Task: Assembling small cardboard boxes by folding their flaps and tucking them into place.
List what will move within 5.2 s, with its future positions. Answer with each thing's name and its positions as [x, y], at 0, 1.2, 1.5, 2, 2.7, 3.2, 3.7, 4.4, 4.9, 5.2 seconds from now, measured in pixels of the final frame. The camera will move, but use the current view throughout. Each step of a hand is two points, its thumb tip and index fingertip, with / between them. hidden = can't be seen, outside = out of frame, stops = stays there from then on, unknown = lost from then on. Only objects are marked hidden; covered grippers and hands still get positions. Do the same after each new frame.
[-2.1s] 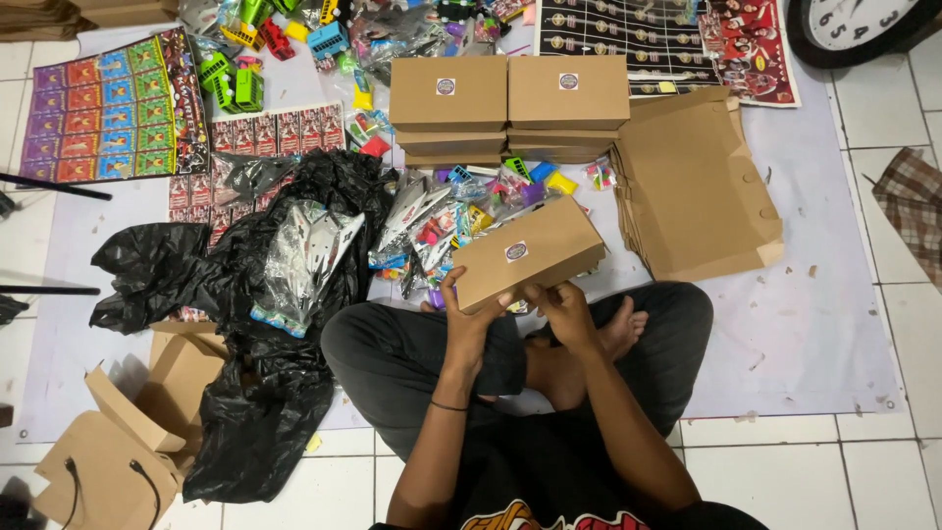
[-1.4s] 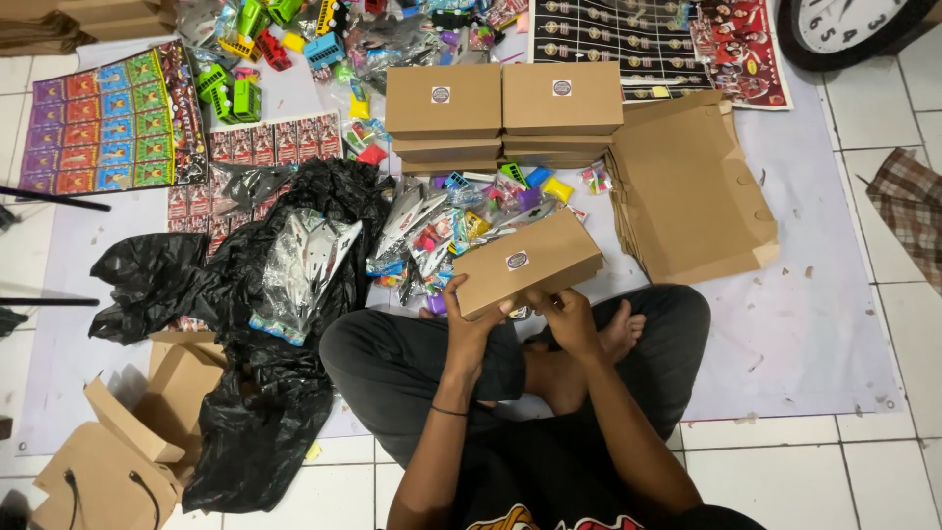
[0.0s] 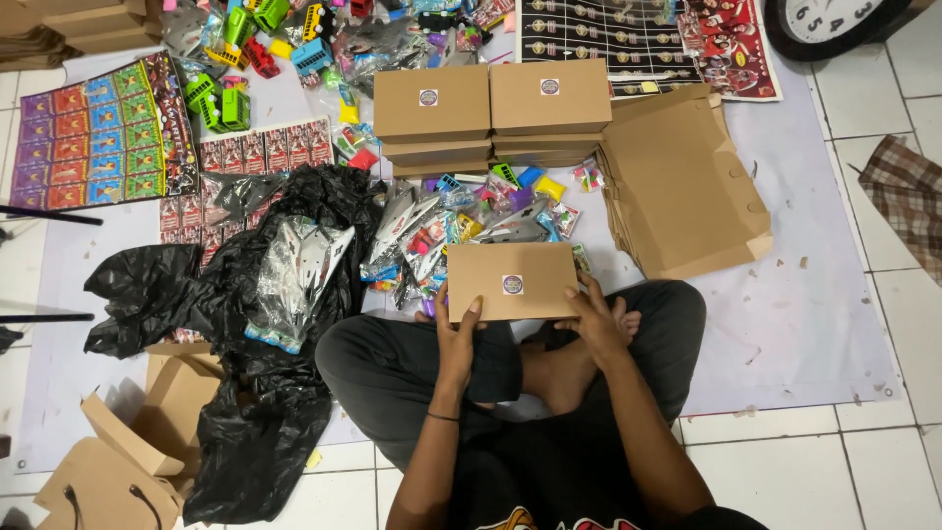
closed brown cardboard box with round sticker: [512, 281] [570, 205] [586, 117] [552, 89] stops
foldable brown cardboard box blank: [684, 181] [684, 181] [684, 181] [684, 181] [684, 181] [684, 181] [684, 181] [689, 185] [699, 185] [724, 166]
left hand: [478, 300]/[446, 279] [505, 346]/[489, 329] [497, 339]/[489, 334] stops
right hand: [575, 291]/[580, 275] [629, 225]/[636, 216] [648, 144]/[658, 140] [614, 100]/[622, 100] [615, 97]/[623, 95] [622, 98]/[633, 104] [636, 205]/[643, 216] [652, 232]/[647, 242] [691, 208]/[695, 215] [742, 183]/[749, 188]

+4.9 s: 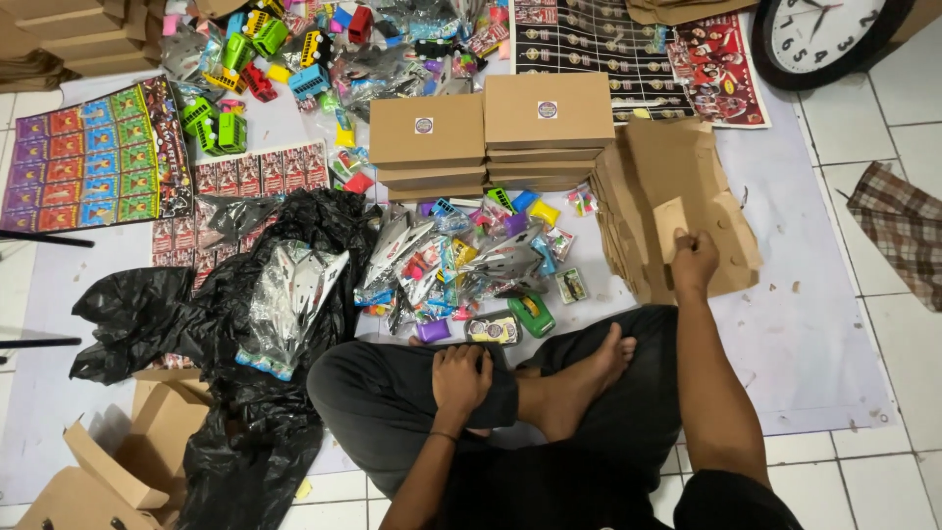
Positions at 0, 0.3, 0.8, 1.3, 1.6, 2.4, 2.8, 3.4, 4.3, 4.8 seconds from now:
foldable brown cardboard box blank: [687, 206] [711, 188] [710, 235] [558, 279] [522, 317] [502, 315] [510, 310] [515, 303] [521, 286] [522, 286]
left hand: [487, 353]/[481, 355] [488, 353]/[482, 355] [493, 356]/[481, 352] [505, 358]/[513, 321] [484, 368]/[493, 343] [443, 350]/[472, 334] [421, 343]/[450, 335] [459, 344]/[455, 347] [468, 351]/[460, 345] [476, 352]/[463, 334]
right hand: [680, 228]/[684, 234] [729, 204]/[735, 209] [739, 279]/[738, 271] [584, 393]/[586, 378] [500, 396]/[501, 376] [574, 344]/[595, 318] [588, 336]/[594, 312] [466, 411]/[474, 376] [497, 358]/[497, 357] [503, 345]/[505, 350]

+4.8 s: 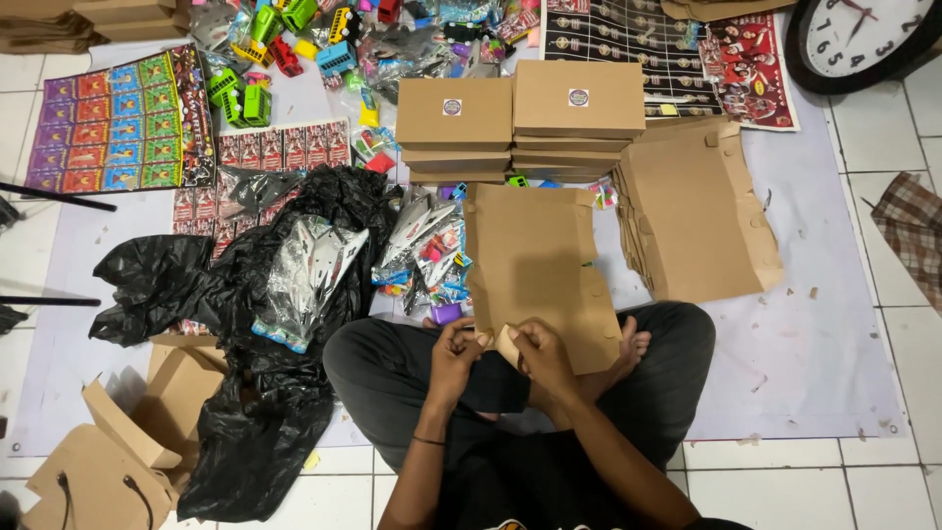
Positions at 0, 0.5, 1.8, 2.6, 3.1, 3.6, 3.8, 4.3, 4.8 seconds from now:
left hand: [486, 339]/[474, 320] [495, 341]/[483, 318] [501, 351]/[494, 327] [500, 346]/[494, 332] [502, 348]/[499, 331] [503, 347]/[500, 340] [505, 348]/[503, 342] [500, 351]/[500, 344] [502, 355]/[497, 350]
right hand: [513, 333]/[514, 339] [500, 346]/[500, 336] [506, 343]/[508, 346] [505, 344]/[500, 343] [506, 336]/[500, 339] [510, 339]/[502, 339] [510, 339]/[501, 338] [505, 343]/[500, 335] [499, 346]/[494, 336]

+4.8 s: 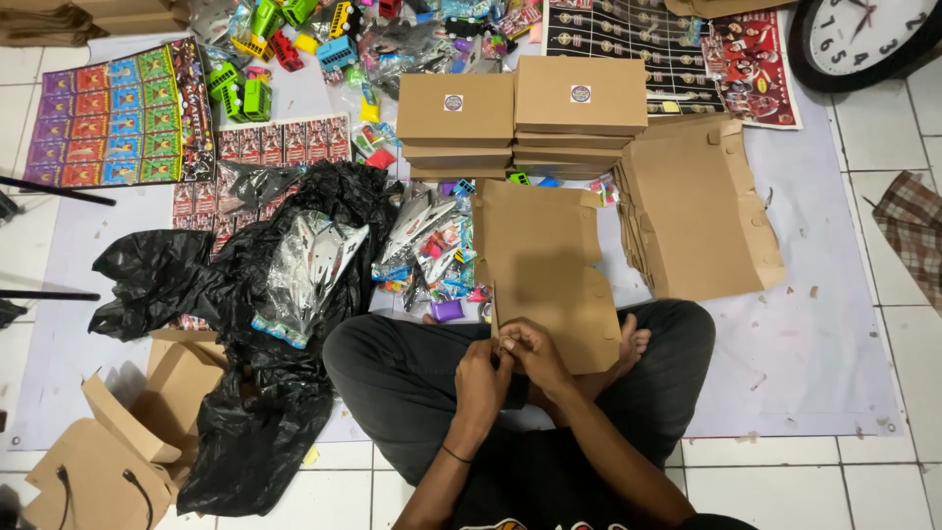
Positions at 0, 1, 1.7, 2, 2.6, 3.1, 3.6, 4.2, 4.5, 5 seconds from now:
foldable brown cardboard box blank: [542, 274] [539, 274] [544, 275] [543, 274] [540, 268] [537, 267] [518, 281] stops
left hand: [504, 352]/[499, 348] [501, 336]/[485, 317] [506, 341]/[490, 313] [504, 341]/[488, 312] [515, 336]/[493, 311] [501, 347]/[488, 309] [502, 327]/[487, 301] [497, 318]/[488, 306] [502, 322]/[498, 314] [474, 305]/[480, 306]
right hand: [500, 343]/[496, 333] [504, 337]/[499, 331] [506, 338]/[502, 339] [505, 339]/[499, 337] [519, 314]/[508, 332] [508, 343]/[515, 349] [510, 328]/[515, 325] [490, 272]/[491, 274] [479, 277]/[490, 281] [498, 298]/[495, 296]

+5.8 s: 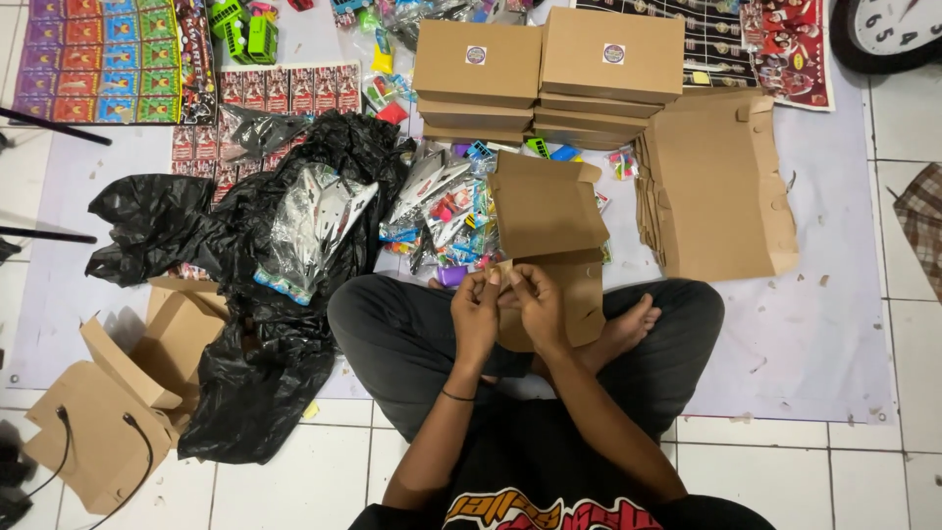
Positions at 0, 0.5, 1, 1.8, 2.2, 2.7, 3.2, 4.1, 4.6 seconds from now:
left hand: [495, 278]/[499, 279] [495, 281]/[499, 280] [501, 277]/[506, 273] [494, 283]/[505, 275] [500, 289]/[497, 278] [505, 287]/[504, 280] [504, 287]/[503, 282] [519, 292]/[516, 277] [518, 291]/[509, 264]

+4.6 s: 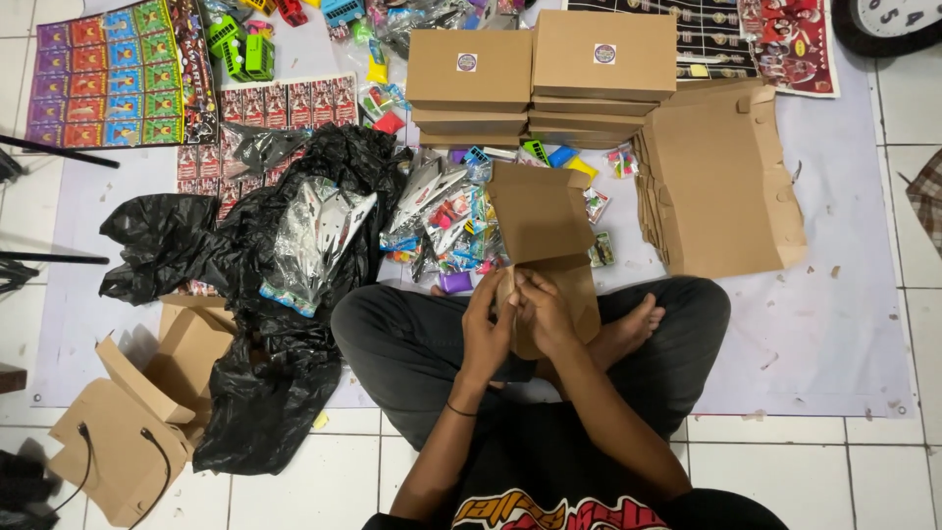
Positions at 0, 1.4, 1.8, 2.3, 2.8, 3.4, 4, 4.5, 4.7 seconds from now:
foldable brown cardboard box blank: [542, 259] [524, 273] [536, 276] [540, 287] [541, 290] [539, 285] [527, 267] [516, 264] [514, 264]
left hand: [516, 295]/[506, 269] [452, 293]/[460, 270] [474, 276]/[476, 262] [471, 286]/[471, 277] [484, 289]/[480, 273] [482, 287]/[485, 285] [531, 297]/[529, 270] [587, 277]/[587, 266] [580, 268]/[574, 265]
right hand: [519, 274]/[515, 272] [605, 241]/[606, 243] [609, 268]/[655, 297] [611, 294]/[651, 290] [593, 285]/[590, 283] [588, 281]/[591, 280] [585, 283]/[587, 261] [583, 285]/[582, 272] [575, 293]/[583, 276]

